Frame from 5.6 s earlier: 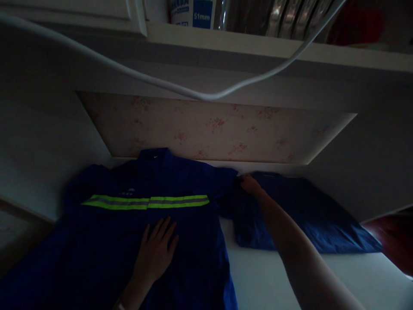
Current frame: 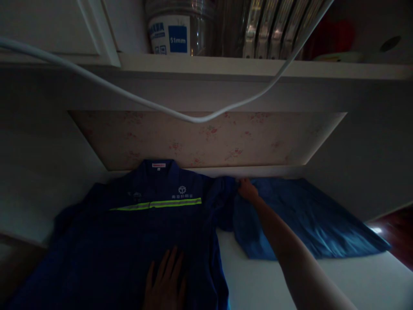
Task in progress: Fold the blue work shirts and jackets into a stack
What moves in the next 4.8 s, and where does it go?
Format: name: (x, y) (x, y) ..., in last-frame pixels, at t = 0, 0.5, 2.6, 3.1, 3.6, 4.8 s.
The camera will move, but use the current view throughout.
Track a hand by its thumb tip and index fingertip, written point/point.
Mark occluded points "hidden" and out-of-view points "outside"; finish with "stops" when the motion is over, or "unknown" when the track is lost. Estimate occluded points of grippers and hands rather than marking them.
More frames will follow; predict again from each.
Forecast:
light blue short-sleeved work shirt: (300, 219) (293, 223) outside outside (143, 277) (131, 295)
left hand: (179, 275)/(184, 255) (182, 276)/(183, 256) outside unknown
right hand: (240, 186)/(238, 182) (269, 197)/(264, 193) unknown

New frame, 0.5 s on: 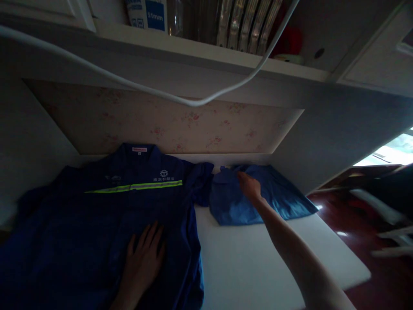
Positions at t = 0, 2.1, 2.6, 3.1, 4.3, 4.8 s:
light blue short-sleeved work shirt: (255, 196) outside (96, 263) (125, 246) (113, 262) (113, 262)
left hand: (162, 243)/(163, 228) (192, 284)/(207, 292) unknown

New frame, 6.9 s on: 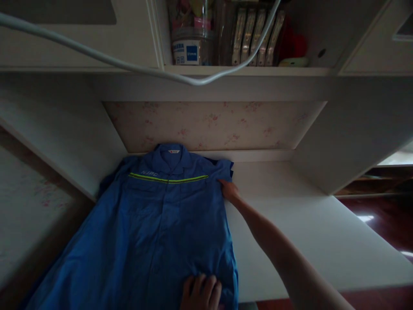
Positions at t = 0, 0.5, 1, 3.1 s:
light blue short-sleeved work shirt: (160, 228) (187, 233) (238, 245) (242, 230)
right hand: (222, 186)/(218, 180) (244, 172)/(238, 166) (302, 195)/(304, 189) (271, 191)/(269, 187)

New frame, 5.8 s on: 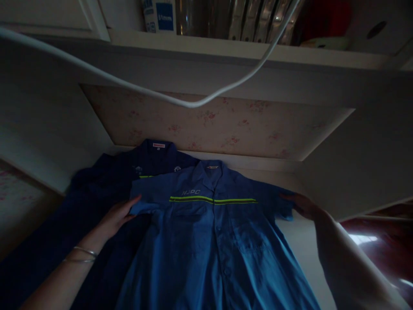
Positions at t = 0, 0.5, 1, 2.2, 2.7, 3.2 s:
light blue short-sleeved work shirt: (213, 239) (216, 239) (216, 236) (219, 273) (235, 286) outside
left hand: (140, 199)/(139, 200) (135, 207)/(138, 197) (166, 201)/(168, 185) unknown

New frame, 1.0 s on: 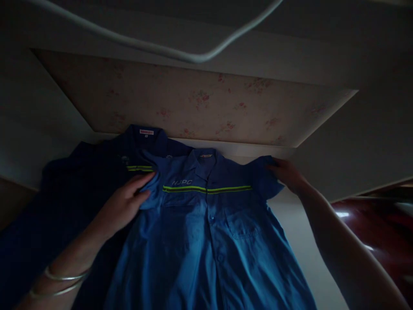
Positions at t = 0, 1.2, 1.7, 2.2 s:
light blue short-sleeved work shirt: (210, 228) (212, 260) (228, 275) (261, 304)
right hand: (264, 168)/(262, 161) outside unknown

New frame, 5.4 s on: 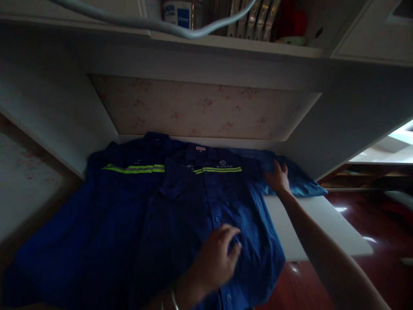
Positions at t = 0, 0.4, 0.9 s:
left hand: (237, 245)/(240, 230) (169, 186)/(171, 185) (135, 188)/(134, 183)
right hand: (264, 173)/(273, 162) (257, 225)/(259, 217) (260, 230)/(260, 219)

